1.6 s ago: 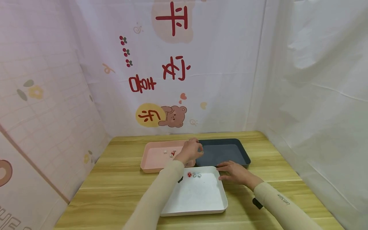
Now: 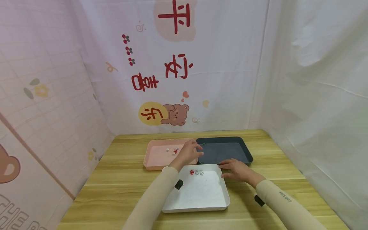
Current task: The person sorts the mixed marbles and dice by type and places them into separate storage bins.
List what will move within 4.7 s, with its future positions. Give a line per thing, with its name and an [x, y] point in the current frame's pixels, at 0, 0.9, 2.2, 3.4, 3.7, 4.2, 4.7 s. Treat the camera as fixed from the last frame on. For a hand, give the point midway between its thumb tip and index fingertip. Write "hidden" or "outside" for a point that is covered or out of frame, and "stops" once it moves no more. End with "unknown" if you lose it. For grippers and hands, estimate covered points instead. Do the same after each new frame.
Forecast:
white die: [201, 173] [201, 173] [202, 173] [194, 161] [188, 157] [178, 152] hidden
left hand: [204, 153] [202, 169] [203, 177] [195, 164] [188, 160] [179, 154] [178, 150]

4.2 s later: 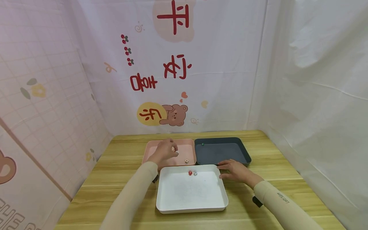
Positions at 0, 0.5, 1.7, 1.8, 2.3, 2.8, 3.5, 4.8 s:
white die: [177, 152] hidden [179, 160] stops
left hand: [177, 154] [177, 150] [183, 152] [184, 153] [189, 158] [193, 163] [197, 171] [196, 178]

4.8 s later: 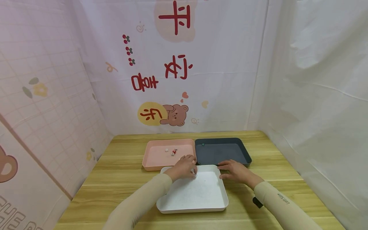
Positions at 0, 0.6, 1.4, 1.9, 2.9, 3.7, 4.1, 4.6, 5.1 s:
white die: [195, 174] [194, 172] [192, 164] [188, 156] [174, 150] [172, 161] stops
left hand: [196, 178] [196, 175] [193, 166] [189, 159] [175, 151] [174, 150] [176, 150] [179, 152] [184, 157]

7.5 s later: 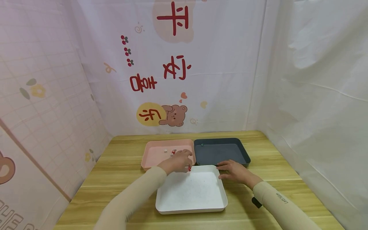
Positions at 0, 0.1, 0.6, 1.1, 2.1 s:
red die: [189, 169] [189, 167] [183, 155] [172, 151] [165, 157]
left hand: [190, 172] [189, 169] [182, 158] [171, 154] unknown

